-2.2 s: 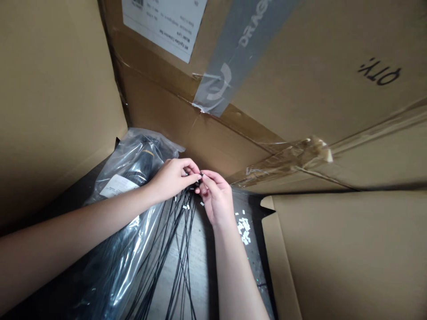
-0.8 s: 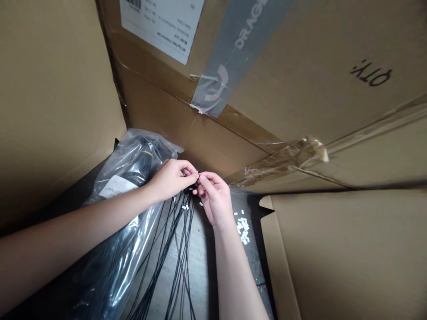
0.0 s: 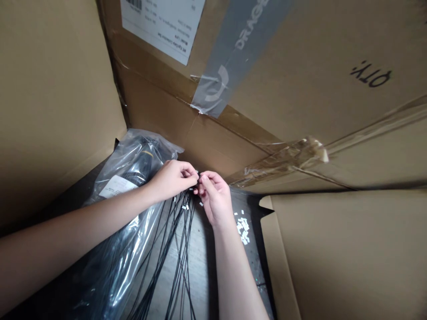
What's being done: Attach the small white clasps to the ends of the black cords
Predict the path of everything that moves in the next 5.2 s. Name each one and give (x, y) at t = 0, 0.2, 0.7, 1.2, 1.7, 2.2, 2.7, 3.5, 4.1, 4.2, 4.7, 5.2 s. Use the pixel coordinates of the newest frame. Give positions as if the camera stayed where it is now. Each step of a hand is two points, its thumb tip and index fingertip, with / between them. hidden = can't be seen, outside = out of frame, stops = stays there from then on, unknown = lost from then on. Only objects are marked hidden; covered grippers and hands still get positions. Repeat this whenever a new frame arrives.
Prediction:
bunch of thin black cords: (183, 228) (182, 227) (182, 228) (182, 228) (181, 228) (182, 228) (183, 225) (186, 218) (188, 220) stops
small white clasp: (201, 176) (200, 176) (199, 177) (203, 177) (203, 177) (204, 177) (204, 175) (205, 173) (207, 175) (207, 175) (214, 178) (209, 180)
left hand: (196, 178)/(198, 181) (195, 176)/(196, 178) (196, 179)/(198, 182) (202, 178)/(202, 183) (203, 182)/(203, 185) (205, 181)/(203, 184) (205, 179)/(203, 180) (198, 182)/(196, 179) (210, 182)/(204, 183) (209, 183)/(203, 182) (206, 183)/(203, 186) (208, 184)/(203, 190)
right hand: (202, 175)/(202, 175) (201, 175)/(201, 175) (199, 176)/(199, 176) (204, 176)/(203, 175) (203, 177)/(202, 174) (204, 177)/(203, 175) (205, 175)/(203, 174) (208, 171)/(203, 173) (210, 172)/(205, 175) (209, 173)/(204, 175) (215, 175)/(208, 180) (212, 177)/(206, 181)

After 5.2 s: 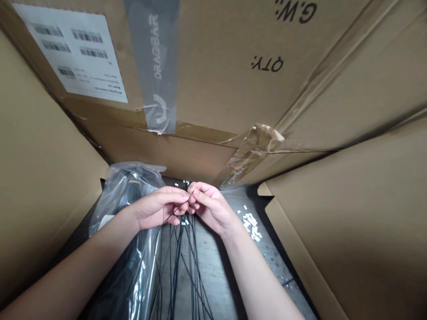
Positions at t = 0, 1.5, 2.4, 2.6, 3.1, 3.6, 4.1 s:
small white clasp: (192, 194) (191, 191) (190, 189) (190, 188) (189, 187) (184, 184) (189, 186)
left hand: (192, 198)/(192, 203) (194, 194)/(190, 199) (196, 192)/(190, 196) (196, 192)/(189, 195) (194, 188)/(190, 193) (188, 183)/(183, 189) (190, 186)/(187, 188)
right hand: (192, 191)/(191, 195) (193, 190)/(191, 190) (190, 190)/(190, 189) (192, 189)/(190, 188) (192, 189)/(190, 186) (189, 193)/(185, 184) (192, 188)/(188, 183)

